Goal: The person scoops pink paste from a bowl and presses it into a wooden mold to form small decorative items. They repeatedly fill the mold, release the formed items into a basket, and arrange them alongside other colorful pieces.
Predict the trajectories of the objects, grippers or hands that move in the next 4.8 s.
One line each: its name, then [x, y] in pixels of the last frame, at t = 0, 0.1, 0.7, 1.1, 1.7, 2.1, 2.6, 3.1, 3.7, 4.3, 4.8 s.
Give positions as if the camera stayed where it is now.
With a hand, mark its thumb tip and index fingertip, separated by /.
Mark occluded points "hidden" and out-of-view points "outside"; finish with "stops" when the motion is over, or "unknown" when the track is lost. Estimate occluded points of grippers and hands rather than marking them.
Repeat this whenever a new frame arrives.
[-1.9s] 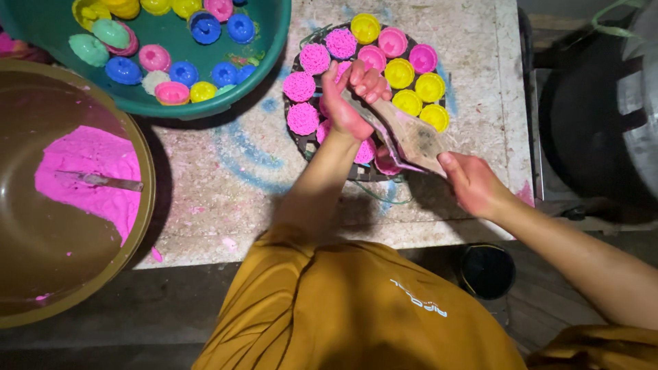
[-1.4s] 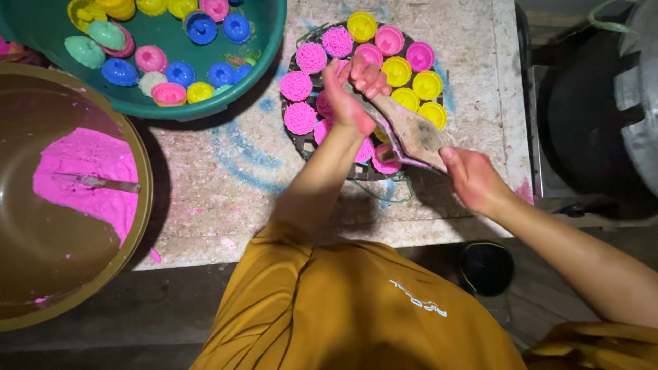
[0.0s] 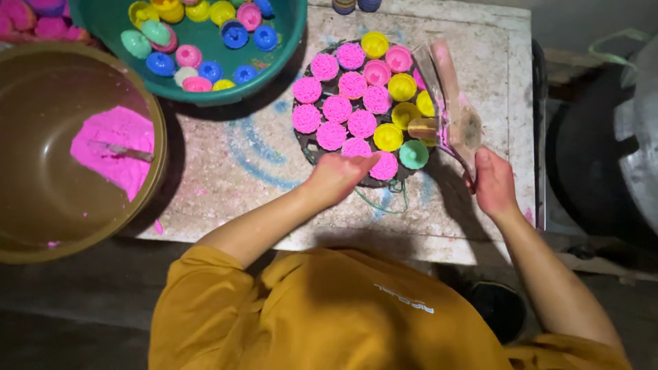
wooden dough press with brass tube: [452, 123] [446, 124] [252, 289] [54, 351] outside outside outside outside outside outside outside
paste-covered spatula: [125, 151] [125, 151] [125, 151] [125, 151] [119, 125] [115, 107] [141, 129] [89, 145] [63, 155] [37, 143] [56, 150]
left hand: [361, 170]/[381, 151] [360, 170]/[377, 150] [255, 274]/[273, 260] [36, 337]/[38, 319] outside/[14, 211] [2, 197]/outside outside outside [1, 194]/outside outside outside
right hand: [477, 153]/[465, 170] [467, 157]/[457, 167] [270, 319]/[275, 259] [84, 337]/[122, 292] outside [100, 106]/[111, 102] [141, 129]/[149, 127] [42, 148]/[49, 150] [58, 164]/[8, 152] [21, 148]/outside [20, 182]/[20, 167]

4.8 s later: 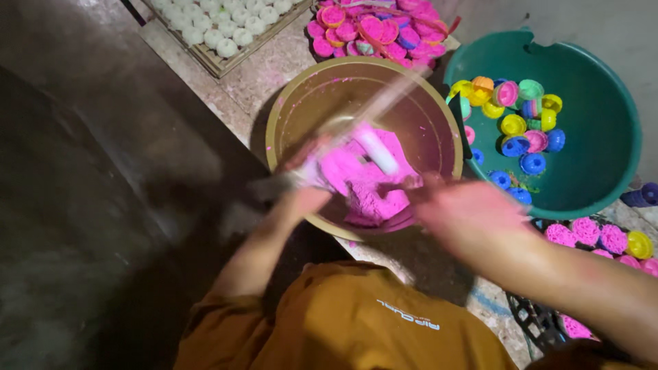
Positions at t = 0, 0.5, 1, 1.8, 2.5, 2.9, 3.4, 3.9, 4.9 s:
wooden dough press with brass tube: [334, 162] [347, 174] [328, 127] [331, 99] outside outside outside outside [616, 332]
paste-covered spatula: [409, 185] [385, 191] [368, 191] [403, 183] [380, 189] stops
round black tray of cups: [591, 293] [591, 293] [591, 293] [591, 293] [591, 293] [591, 293] [577, 303] [547, 293] [600, 298]
left hand: [340, 164]/[334, 142] [358, 176]/[355, 144] [341, 142]/[319, 96] [338, 132]/[339, 120] [556, 360]/outside outside [501, 321]/[488, 279] [501, 222]/[500, 219] [569, 235]/[585, 244]
right hand: [430, 219]/[424, 202] [400, 199]/[375, 175] [377, 193]/[371, 165] [419, 200]/[411, 169] outside outside outside outside outside

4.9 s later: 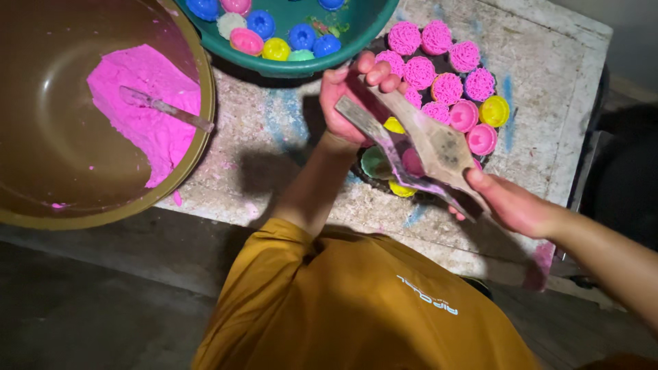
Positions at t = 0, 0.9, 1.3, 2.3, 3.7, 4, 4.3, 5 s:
wooden dough press with brass tube: [427, 152] [424, 144] [428, 144] [466, 130] [423, 118] [419, 111] [427, 104] [449, 106]
left hand: [342, 70]/[360, 73] [345, 56]/[366, 64] [350, 49]/[369, 59] [374, 164]/[379, 119] [346, 47]/[361, 62] [346, 36]/[359, 51] [353, 31]/[366, 48] [389, 76]/[405, 91]
right hand: [475, 172]/[449, 201] [458, 171]/[452, 188] [459, 169]/[454, 197] [502, 170]/[469, 182] [461, 127]/[461, 152] [455, 122]/[458, 143] [467, 117]/[464, 129] [486, 133]/[482, 149]

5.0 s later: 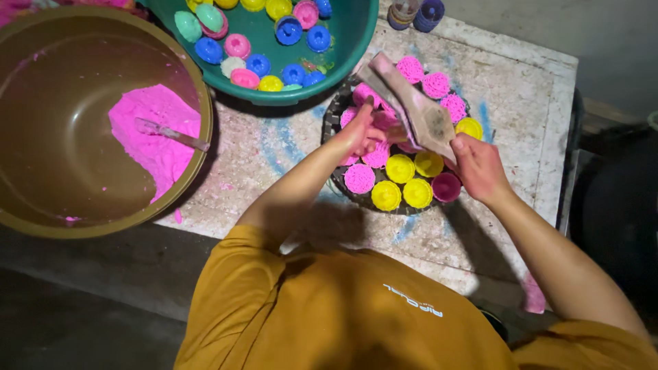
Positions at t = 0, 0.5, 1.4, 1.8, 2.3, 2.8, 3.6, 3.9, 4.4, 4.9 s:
wooden dough press with brass tube: [422, 121] [440, 134] [152, 263] [18, 162] [1, 158] outside [44, 137] [68, 139] [22, 140] [5, 153]
paste-covered spatula: [172, 134] [172, 134] [172, 134] [172, 134] [96, 79] [90, 89] [75, 110] [55, 138] [7, 134] [26, 135]
left hand: [371, 100]/[388, 114] [375, 170]/[394, 141] [116, 243]/[130, 231] [29, 203]/[74, 186] [30, 151]/outside [27, 146]/outside [80, 152]/[38, 113] [92, 149]/[78, 129] [42, 153]/[4, 117] [20, 161]/outside
right hand: [455, 141]/[456, 158] [468, 188]/[458, 167] [222, 307]/[257, 268] [62, 79]/outside [120, 85]/[126, 83] [170, 151]/[172, 137] [111, 114]/[103, 109] [106, 141]/[83, 124] [55, 139]/[25, 123] [69, 127]/[35, 116]

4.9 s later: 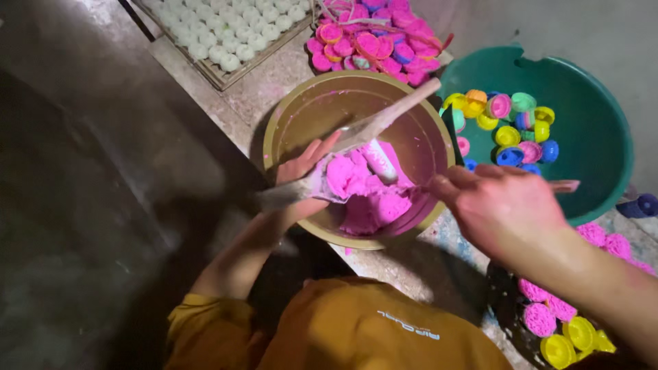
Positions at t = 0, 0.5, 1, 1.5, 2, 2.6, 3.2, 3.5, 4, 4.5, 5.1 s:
wooden dough press with brass tube: [337, 170] [325, 142] [355, 177] [348, 177] [344, 157] [323, 123] [309, 94] [396, 159] outside outside outside
paste-covered spatula: [424, 189] [437, 170] [401, 198] [398, 202] [397, 179] [364, 188] [381, 183] [386, 183] [394, 184] stops
left hand: [345, 181]/[333, 131] [329, 143]/[342, 138] [362, 186]/[367, 149] [360, 188]/[357, 137] [355, 167]/[348, 115] [332, 123]/[304, 89] [327, 107]/[289, 76] [384, 197]/[397, 191] outside/[534, 350] outside outside
right hand: [466, 204]/[436, 180] [464, 197]/[447, 169] [404, 214]/[394, 193] [405, 211]/[395, 191] [411, 188]/[406, 171] [376, 196]/[369, 167] [400, 196]/[390, 173] [461, 184]/[489, 124] outside outside outside

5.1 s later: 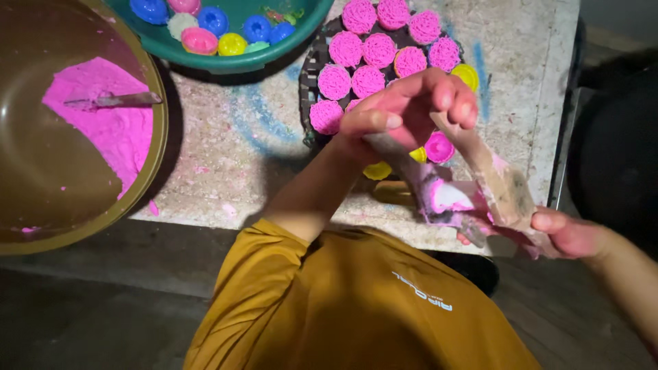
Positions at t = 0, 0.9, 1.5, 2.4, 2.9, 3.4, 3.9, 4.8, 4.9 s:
wooden dough press with brass tube: [473, 190] [420, 154] [422, 155] [446, 156] [456, 146] [429, 118] [414, 110] [427, 103] [435, 99]
left hand: [385, 121]/[440, 104] [351, 63]/[375, 63] [357, 53]/[384, 58] [384, 137]/[407, 106] [387, 111]/[412, 80] [351, 29]/[373, 46] [348, 25]/[365, 38] [369, 16]/[381, 29] [374, 13]/[385, 26]
right hand: [535, 218]/[483, 213] [467, 181]/[437, 203] [463, 181]/[436, 205] [495, 185]/[453, 194] [498, 174]/[452, 177] [474, 128]/[453, 169] [454, 127]/[443, 167] [471, 119]/[459, 165] [472, 117]/[465, 163]

